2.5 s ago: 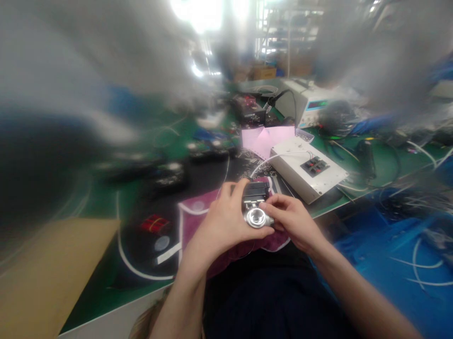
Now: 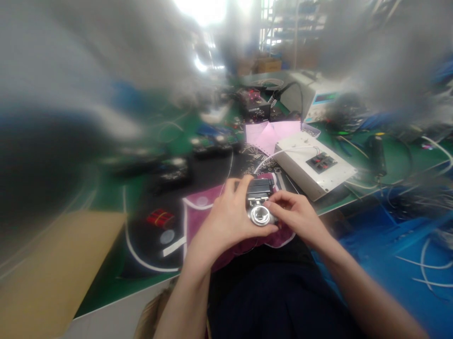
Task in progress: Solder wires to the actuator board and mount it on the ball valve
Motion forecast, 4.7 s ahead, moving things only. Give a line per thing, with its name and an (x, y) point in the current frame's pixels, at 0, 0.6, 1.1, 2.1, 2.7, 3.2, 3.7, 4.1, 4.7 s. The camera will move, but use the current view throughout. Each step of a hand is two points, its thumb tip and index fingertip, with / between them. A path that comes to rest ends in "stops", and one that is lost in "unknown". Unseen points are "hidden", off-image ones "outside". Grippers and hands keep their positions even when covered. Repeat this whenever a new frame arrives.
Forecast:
steel ball valve with black actuator: (260, 202) (260, 203) (260, 202) (260, 203) (258, 192) (255, 190) (254, 200) (253, 199) (249, 183)
left hand: (273, 227)/(255, 178) (273, 228)/(255, 177) (274, 228)/(255, 178) (275, 228)/(255, 180) (274, 220)/(255, 173) (264, 217)/(257, 173) (262, 229)/(255, 177) (262, 229)/(255, 176) (250, 205)/(251, 168)
right hand: (265, 205)/(267, 208) (268, 204)/(267, 207) (268, 202)/(267, 205) (266, 203)/(271, 208) (276, 203)/(272, 200) (280, 202)/(275, 201) (280, 208)/(274, 207) (276, 213)/(268, 210) (262, 213)/(263, 215)

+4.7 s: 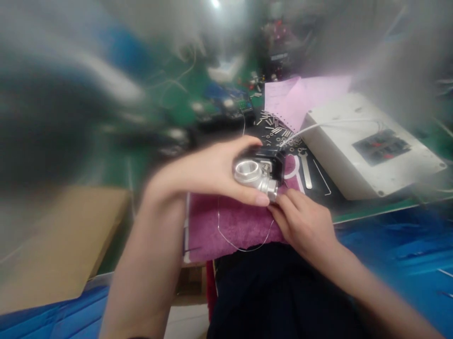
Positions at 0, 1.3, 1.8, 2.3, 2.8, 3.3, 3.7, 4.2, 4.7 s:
steel ball valve with black actuator: (260, 171) (261, 177) (268, 186) stops
left hand: (259, 203)/(265, 149) (266, 217)/(266, 151) (280, 233)/(272, 158) (279, 231)/(268, 154) stops
right hand: (274, 207)/(275, 208) (276, 204)/(281, 207) (289, 209)/(284, 202) (281, 199)/(276, 198) (281, 201)/(272, 196) (286, 203)/(273, 196) (283, 199)/(272, 194) stops

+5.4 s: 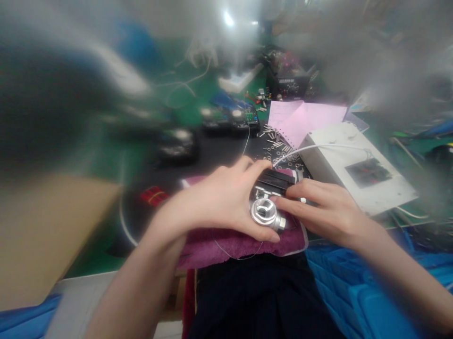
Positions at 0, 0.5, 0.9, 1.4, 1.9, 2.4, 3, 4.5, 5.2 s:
right hand: (292, 212)/(277, 203) (287, 212)/(272, 205) (289, 214)/(273, 204) (293, 209)/(275, 202) (289, 210)/(276, 202) (286, 205)/(274, 203) (291, 211)/(276, 207) (285, 209)/(280, 206) (284, 208)/(278, 199)

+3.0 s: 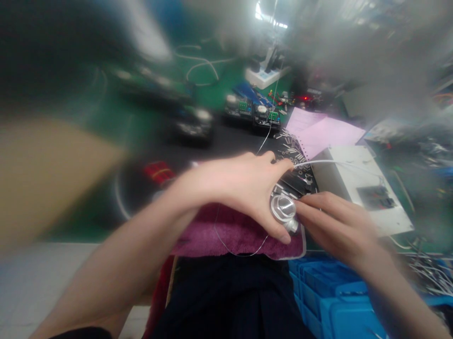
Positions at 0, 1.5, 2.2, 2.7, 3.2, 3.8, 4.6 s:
right hand: (306, 219)/(293, 211) (300, 215)/(298, 211) (299, 214)/(294, 204) (299, 212)/(293, 204) (298, 210)/(292, 205) (298, 215)/(289, 208) (298, 215)/(289, 207)

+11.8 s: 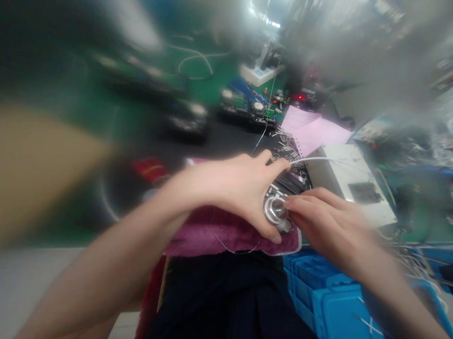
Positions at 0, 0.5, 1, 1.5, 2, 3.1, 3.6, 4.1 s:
steel ball valve with black actuator: (280, 197) (280, 197) (280, 199) (277, 201) (279, 199) (278, 196) (274, 194) (271, 192)
right hand: (298, 217)/(286, 208) (301, 217)/(293, 209) (332, 225)/(335, 221) (324, 230)/(324, 226) (313, 225)/(309, 222) (295, 209)/(285, 203) (302, 213)/(280, 200) (300, 207)/(283, 199)

